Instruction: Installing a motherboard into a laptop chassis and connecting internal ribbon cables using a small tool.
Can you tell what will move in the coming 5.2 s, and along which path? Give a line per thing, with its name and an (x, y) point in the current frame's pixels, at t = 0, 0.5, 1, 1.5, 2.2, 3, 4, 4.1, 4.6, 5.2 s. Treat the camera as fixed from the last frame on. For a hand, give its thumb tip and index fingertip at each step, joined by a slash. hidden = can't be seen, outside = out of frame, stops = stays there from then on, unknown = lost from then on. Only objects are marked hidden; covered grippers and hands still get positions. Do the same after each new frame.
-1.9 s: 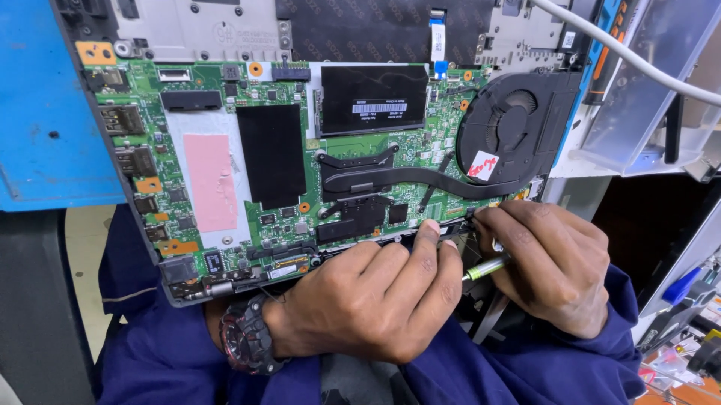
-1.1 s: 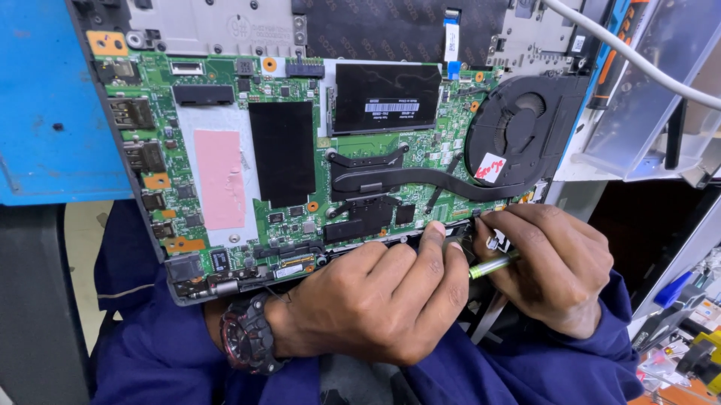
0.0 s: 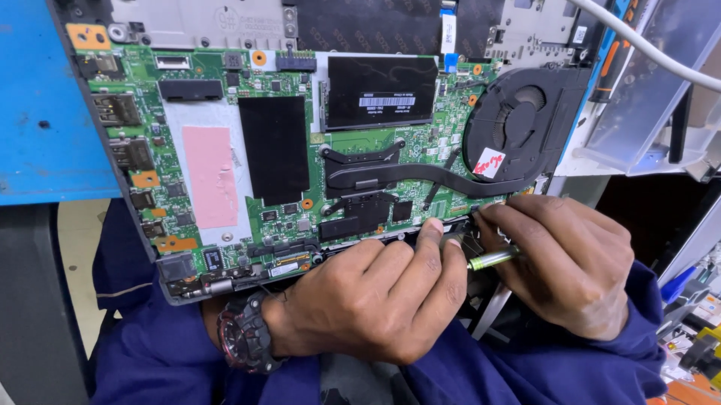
small green precision screwdriver: (491, 259) (499, 248) (490, 246) (475, 251) (486, 250) (510, 267) (514, 262) stops
left hand: (460, 277)/(450, 249) (453, 273)/(448, 248) (455, 261)/(452, 286) (426, 279)/(415, 297) (424, 275)/(409, 288) (465, 237)/(477, 205) (476, 243)/(503, 208) stops
right hand: (480, 224)/(489, 212) (480, 216)/(491, 208) (503, 224)/(498, 215) (496, 223)/(484, 211) (478, 225)/(480, 209) (479, 226)/(497, 220) (496, 221)/(503, 216) (498, 217)/(502, 215) (500, 222)/(503, 216) (498, 215)/(503, 215)

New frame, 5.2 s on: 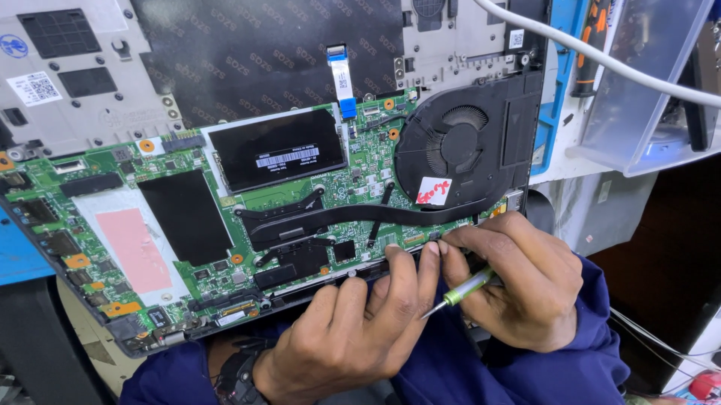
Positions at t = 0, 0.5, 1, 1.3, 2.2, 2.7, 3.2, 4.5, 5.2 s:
small green precision screwdriver: (467, 287) (464, 288) (458, 290) (459, 287) (474, 289) (448, 286) (441, 289) (462, 330) (438, 306)
black ribbon cable with white connector: hidden hidden hidden hidden hidden hidden hidden (431, 270) (404, 247)
left hand: (394, 282)/(433, 242) (400, 280)/(433, 237) (399, 279)/(426, 233) (408, 270)/(417, 240) (392, 266)/(399, 254) (394, 262)/(394, 253) (388, 262)/(386, 251) (399, 317)/(396, 273) (390, 286)/(384, 268)
right hand: (445, 240)/(453, 238) (443, 242)/(452, 240) (443, 245)/(445, 238) (443, 244)/(447, 237) (442, 248)/(451, 234) (445, 254)/(436, 232) (435, 251)/(434, 234) (442, 289)/(437, 264) (437, 272)/(426, 243)

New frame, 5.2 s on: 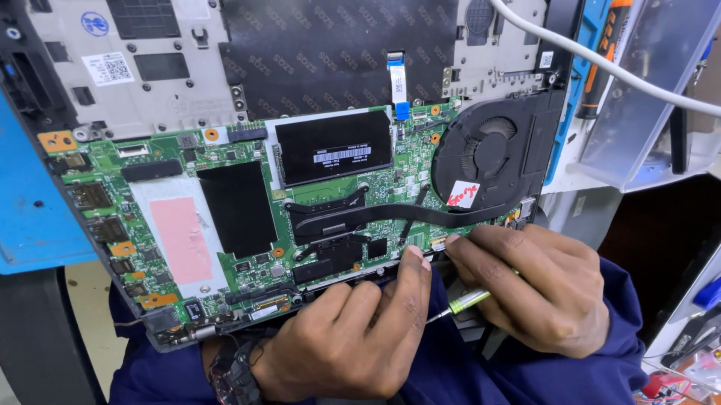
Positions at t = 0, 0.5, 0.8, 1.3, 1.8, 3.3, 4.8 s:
small green precision screwdriver: (469, 300) (470, 300) (468, 300) (464, 304) (547, 323) (504, 312) (466, 224)
black ribbon cable with white connector: (440, 244) (440, 244) (436, 245) (446, 249) (467, 273) (465, 319) (442, 323)
left hand: (429, 281)/(419, 264) (429, 289)/(423, 257) (424, 281)/(424, 247) (433, 287)/(426, 255) (455, 272)/(443, 261) (462, 327)/(448, 309) (430, 351)/(430, 327)
right hand: (469, 268)/(455, 242) (460, 268)/(453, 244) (486, 272)/(453, 243) (473, 284)/(464, 246) (516, 284)/(518, 276) (500, 301)/(491, 283) (449, 241)/(434, 233)

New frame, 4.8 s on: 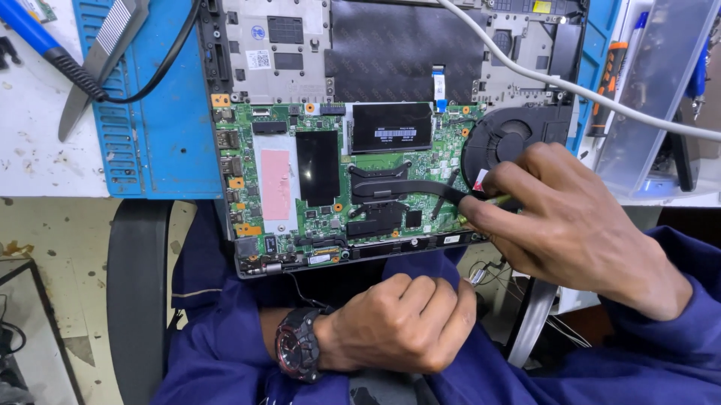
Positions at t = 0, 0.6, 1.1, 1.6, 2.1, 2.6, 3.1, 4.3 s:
small green precision screwdriver: (498, 200) (478, 214) (479, 214) (488, 219) (494, 232) (591, 284) (517, 290) (492, 264)
black ribbon cable with white connector: (477, 275) hidden hidden hidden hidden (501, 251) (504, 246) (480, 209)
left hand: (466, 299)/(464, 286) (463, 298)/(460, 282) (463, 297)/(459, 283) (456, 287)/(449, 274) (471, 258)/(452, 251) (472, 273)/(449, 230) (469, 243)/(456, 236) (470, 222)/(462, 215)
right hand: (482, 216)/(470, 207) (446, 242)/(472, 217) (450, 238)/(473, 212) (455, 248)/(481, 224) (470, 270)/(479, 232) (530, 313)/(550, 245) (513, 259)/(496, 241) (492, 239)/(482, 215)

